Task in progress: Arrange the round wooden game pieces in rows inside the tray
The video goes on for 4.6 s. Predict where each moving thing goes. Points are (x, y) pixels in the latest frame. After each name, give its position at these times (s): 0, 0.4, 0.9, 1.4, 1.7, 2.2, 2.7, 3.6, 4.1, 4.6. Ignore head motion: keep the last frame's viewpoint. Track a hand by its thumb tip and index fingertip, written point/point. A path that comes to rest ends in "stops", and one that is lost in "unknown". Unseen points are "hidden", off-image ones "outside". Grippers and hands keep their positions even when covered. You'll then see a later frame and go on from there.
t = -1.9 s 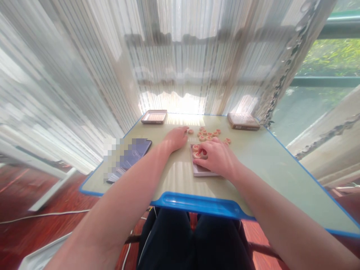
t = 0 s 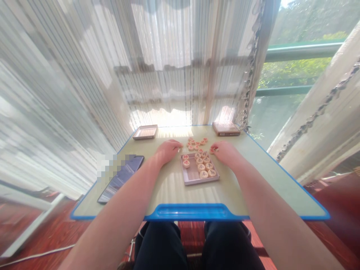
round wooden game piece: (213, 150) (211, 149) (208, 145) (208, 143) (209, 145) (212, 147) (211, 146) (187, 169) stops
left hand: (176, 147)/(182, 147) (178, 149)/(183, 147) (180, 150)/(183, 151) (181, 150)/(184, 149) (178, 152)/(185, 149) (176, 147)/(180, 148) (174, 147)/(178, 147) (168, 150)/(171, 149) (171, 150)/(174, 149) (171, 150)/(174, 150)
right hand: (216, 150)/(211, 149) (215, 148)/(210, 146) (212, 145)/(205, 140) (208, 142)/(206, 138) (212, 141)/(211, 143) (216, 147)/(213, 147) (212, 149)/(211, 146) (189, 169)/(186, 168) (189, 172)/(189, 173) (188, 171)/(187, 171)

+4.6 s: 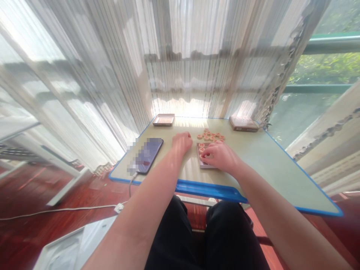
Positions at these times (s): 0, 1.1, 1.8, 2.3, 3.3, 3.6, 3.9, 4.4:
right hand: (203, 157)/(203, 158) (211, 146)/(209, 150) (211, 144)/(208, 148) (218, 157)/(215, 160) (221, 162)/(217, 163) (219, 161)/(214, 167) (217, 161)/(215, 167) (217, 160)/(212, 164)

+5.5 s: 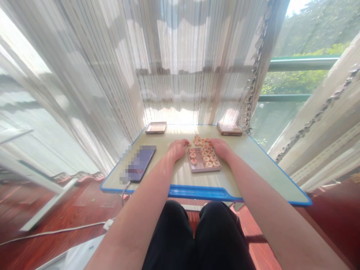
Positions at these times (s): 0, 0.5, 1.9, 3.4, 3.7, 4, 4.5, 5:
round wooden game piece: hidden hidden hidden (211, 141) (199, 143) stops
left hand: (182, 146)/(189, 144) (183, 146)/(189, 144) (190, 135)/(195, 136) (190, 144)/(191, 142) (198, 144)/(196, 138) (200, 147)/(198, 141) stops
right hand: (212, 140)/(207, 142) (210, 142)/(205, 145) (212, 144)/(206, 145) (215, 142)/(209, 141) (202, 146)/(199, 144) stops

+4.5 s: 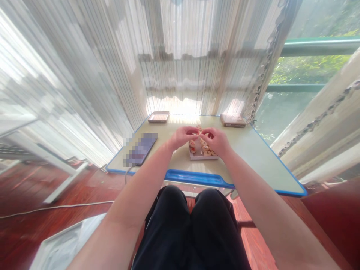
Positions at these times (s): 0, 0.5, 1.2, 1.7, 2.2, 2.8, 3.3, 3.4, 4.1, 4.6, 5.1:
round wooden game piece: (200, 135) (200, 134) (200, 133) (199, 133) (201, 135) (196, 148) (195, 149) (195, 149) hidden hidden hidden
left hand: (200, 138)/(200, 132) (200, 136)/(200, 131) (200, 135)/(201, 131) (200, 135)/(201, 132) (201, 138)/(203, 134) (184, 127)/(187, 129) (181, 125)/(185, 127) (182, 125)/(185, 127) (184, 130)/(187, 132) (185, 131)/(187, 133) (186, 133)/(189, 135)
right hand: (201, 136)/(201, 135) (201, 136)/(202, 134) (199, 134)/(202, 132) (199, 134)/(201, 134) (200, 138)/(202, 134) (195, 148)/(196, 145) (194, 150)/(194, 148) (194, 150)/(194, 148) (221, 139)/(214, 136) (214, 137)/(214, 139) (218, 138)/(218, 135)

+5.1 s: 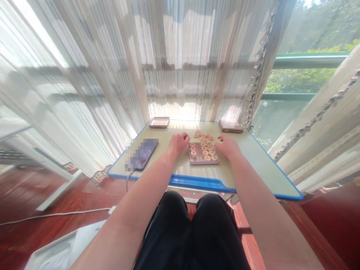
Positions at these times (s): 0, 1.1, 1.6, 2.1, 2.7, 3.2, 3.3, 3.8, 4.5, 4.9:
round wooden game piece: (217, 143) (203, 146) (195, 158) stops
right hand: (217, 143)/(217, 140) (203, 149)/(201, 146) (195, 162)/(195, 158) (193, 161)/(194, 161) (194, 159)/(192, 161) (201, 157)/(197, 160) (201, 158)/(197, 161) (198, 157)/(196, 160) (195, 158)/(194, 160) (198, 155)/(196, 158)

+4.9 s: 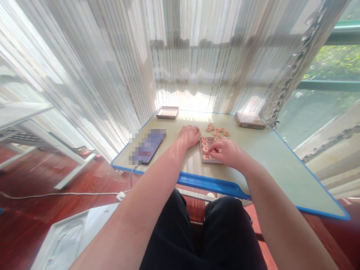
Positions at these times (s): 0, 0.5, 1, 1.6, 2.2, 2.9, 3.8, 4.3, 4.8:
right hand: (211, 152)/(208, 156) (214, 150)/(211, 155) (213, 150)/(211, 155) (216, 147)/(210, 151) (214, 145)/(209, 148) (211, 142)/(210, 147) (222, 136)/(216, 135) (225, 136)/(217, 137) (231, 126)/(222, 126)

